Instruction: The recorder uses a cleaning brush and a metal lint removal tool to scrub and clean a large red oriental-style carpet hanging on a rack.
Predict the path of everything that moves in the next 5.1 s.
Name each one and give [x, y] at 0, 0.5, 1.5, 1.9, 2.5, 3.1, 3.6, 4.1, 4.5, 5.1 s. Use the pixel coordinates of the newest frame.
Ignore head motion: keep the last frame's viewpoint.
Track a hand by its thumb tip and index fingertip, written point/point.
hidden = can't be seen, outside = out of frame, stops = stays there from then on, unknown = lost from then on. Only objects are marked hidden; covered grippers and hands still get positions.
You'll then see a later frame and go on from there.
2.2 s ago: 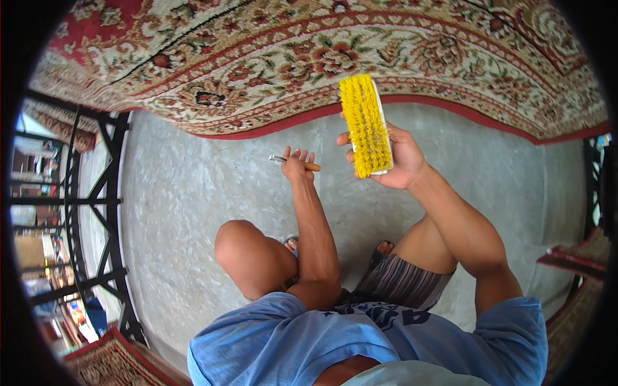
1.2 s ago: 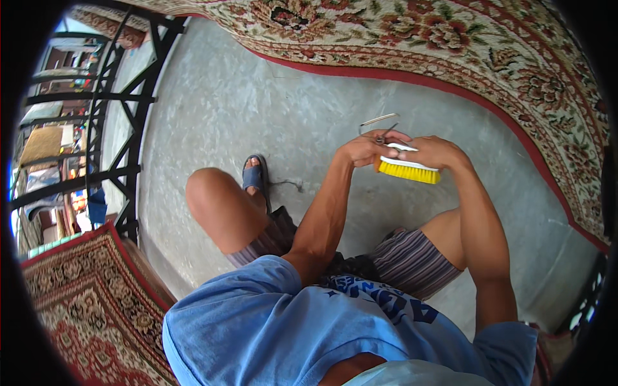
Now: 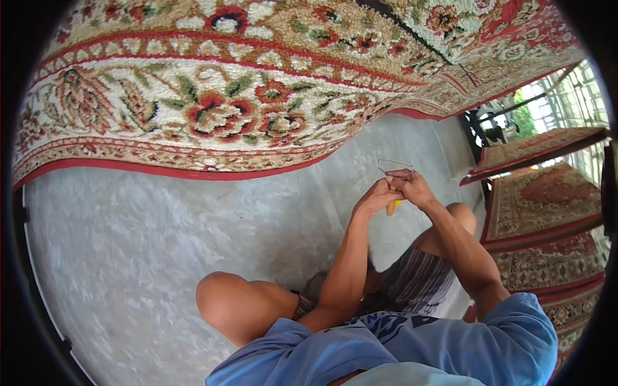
yellow scrub brush with white handle: [395, 204] [285, 184] [210, 164] [205, 142] [243, 125] [260, 139] [275, 152] [283, 150] [286, 155] [278, 158]
metal lint remover with wooden handle: [394, 176] [351, 202] [342, 215] [348, 224] [340, 195] [493, 70] outside [551, 48] [541, 7] hidden
large red oriental carpet: [261, 82] [261, 82] [165, 39] [211, 29] outside outside outside outside outside outside
left hand: [404, 199]/[406, 186] [272, 184]/[273, 175] [199, 141]/[201, 146] [198, 124]/[197, 127] [230, 106]/[229, 108] [254, 114]/[255, 114] [266, 144]/[264, 128] [275, 138]/[263, 115] [275, 136]/[261, 118] [280, 135]/[267, 120]
right hand: [390, 180]/[390, 177] [366, 204]/[364, 197] [361, 207]/[356, 209] [365, 221]/[364, 222] [358, 203]/[354, 195] [465, 69]/[479, 80] [408, 4]/[423, 10] [541, 42]/[528, 41] outside unknown

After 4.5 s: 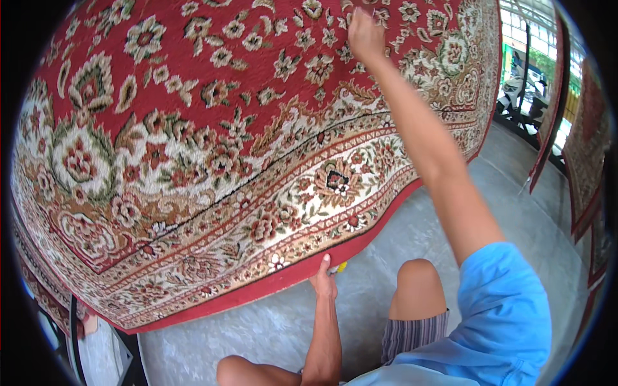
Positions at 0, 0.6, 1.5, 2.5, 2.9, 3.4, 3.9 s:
yellow scrub brush with white handle: [339, 267] [334, 272] [335, 271] [330, 271] [328, 271] [339, 265] [325, 273]
metal lint remover with wooden handle: [355, 12] hidden hidden [349, 148] [301, 212] hidden hidden
large red oriental carpet: [251, 121] [238, 140] [229, 179] [229, 200] [226, 203] [238, 207] [233, 207]
left hand: [323, 260]/[310, 254] [324, 258]/[314, 253] [321, 255]/[318, 254] [320, 257]/[316, 257] [321, 261]/[316, 257] [328, 260]/[324, 257] [322, 264]/[317, 259]
right hand: [346, 27]/[348, 28] outside [312, 168]/[317, 163] [353, 152]/[352, 150] [312, 216]/[309, 211] [322, 105]/[329, 101] [340, 112]/[339, 109]

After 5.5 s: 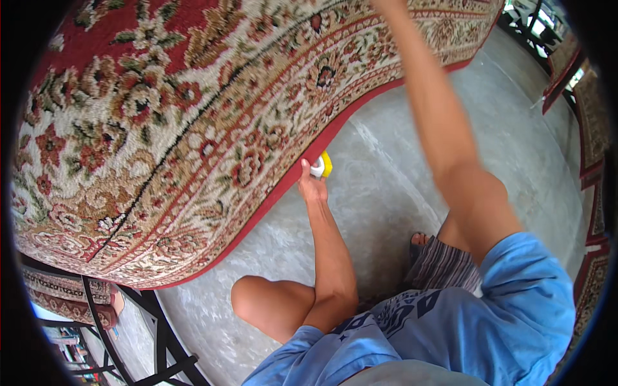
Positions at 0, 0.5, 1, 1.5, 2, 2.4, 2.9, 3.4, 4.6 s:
yellow scrub brush with white handle: [322, 165] [325, 167] [332, 162] [327, 170] [334, 170] [333, 171] [335, 172] [333, 182] [328, 185]
metal lint remover with wooden handle: hidden outside hidden hidden hidden hidden [242, 35] [240, 39] [246, 113]
large red oriental carpet: [203, 106] [216, 12] outside outside outside outside [176, 6] [183, 34] [196, 107]
left hand: [304, 161]/[303, 156] [306, 161]/[312, 158] [315, 155]/[314, 152] [311, 160]/[310, 155] [316, 158]/[312, 152] [319, 162]/[315, 157] [317, 164]/[319, 160] [314, 172]/[322, 173] [312, 170]/[319, 178]
right hand: outside outside [330, 47]/[329, 35] unknown

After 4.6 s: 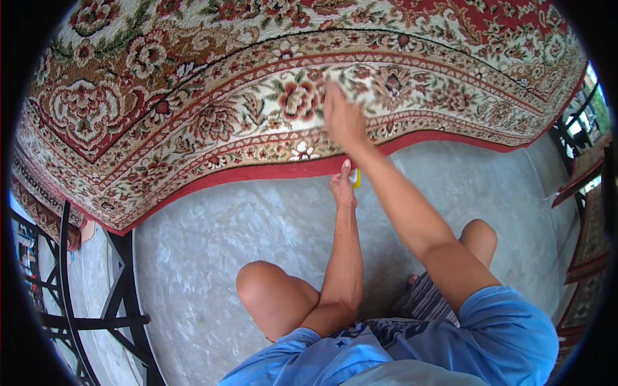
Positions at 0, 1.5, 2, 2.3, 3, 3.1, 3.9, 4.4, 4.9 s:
yellow scrub brush with white handle: [355, 179] hidden [325, 176] [313, 183] [317, 178] [318, 177] [318, 180] [335, 173] [333, 179]
metal lint remover with wooden handle: [328, 79] [333, 148] [350, 109] [327, 163] [338, 160] [357, 159] [330, 158] [340, 156] [352, 160]
large red oriental carpet: [280, 68] [284, 114] [276, 131] [266, 131] [279, 129] [279, 126] [275, 116] [269, 110] [268, 104]
left hand: [347, 160]/[350, 170] [353, 149]/[357, 156] [298, 172]/[309, 164] [291, 171]/[304, 167] [282, 176]/[299, 162] [283, 175]/[301, 162] [297, 171]/[306, 167] [311, 164]/[317, 158] [313, 164]/[316, 158]
right hand: [334, 91]/[337, 81] [341, 159]/[341, 145] [350, 124]/[352, 113] [331, 174]/[330, 161] [352, 171]/[345, 163] [364, 168]/[357, 161] [357, 157]/[344, 153] [368, 161]/[354, 158] [381, 162]/[368, 159]

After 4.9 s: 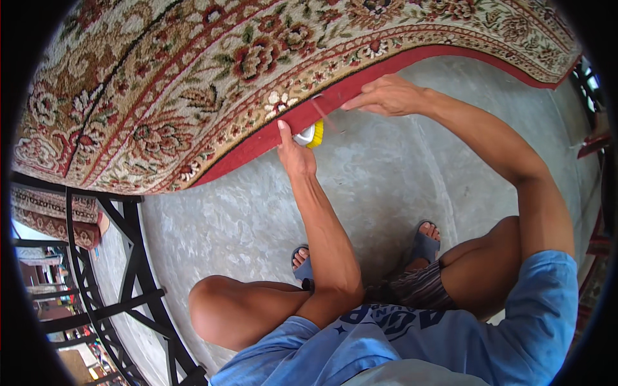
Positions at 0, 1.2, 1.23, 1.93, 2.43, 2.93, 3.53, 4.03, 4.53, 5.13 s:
metal lint remover with wooden handle: [330, 110] [318, 100] [320, 99] [392, 75] [390, 71] [366, 74] [359, 83] [373, 85] [379, 91] [378, 94]
large red oriental carpet: [212, 63] [216, 52] [216, 52] [228, 40] [233, 40] [231, 43] [223, 45] [221, 47] [226, 45] [228, 42]
right hand: [370, 111]/[351, 107] [367, 108]/[348, 101] [364, 106]/[347, 99] [411, 89]/[399, 80] [391, 82]/[393, 83] [372, 84]/[374, 87] [369, 101]/[372, 93] [393, 96]/[386, 86] [395, 103]/[393, 94] [391, 108]/[390, 100]

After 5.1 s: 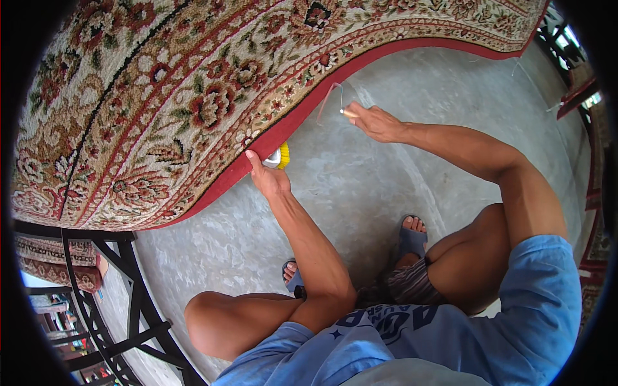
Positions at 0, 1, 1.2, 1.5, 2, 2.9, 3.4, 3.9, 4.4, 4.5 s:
metal lint remover with wooden handle: [339, 108] [316, 126] [344, 103] [329, 121] [341, 119] [374, 98] [379, 78] [359, 85] [362, 101] [362, 99]
large red oriental carpet: [188, 82] [186, 94] [183, 95] [190, 86] [186, 87] [193, 81] [187, 88] [188, 89] [185, 97] [186, 98]
right hand: [354, 120]/[352, 112] [338, 128]/[331, 119] [359, 110]/[356, 102] [348, 124]/[346, 117] [359, 120]/[356, 113] [384, 107]/[379, 101] [360, 90]/[356, 91] [340, 90]/[339, 95] [344, 115]/[346, 117] [343, 116]/[344, 118]

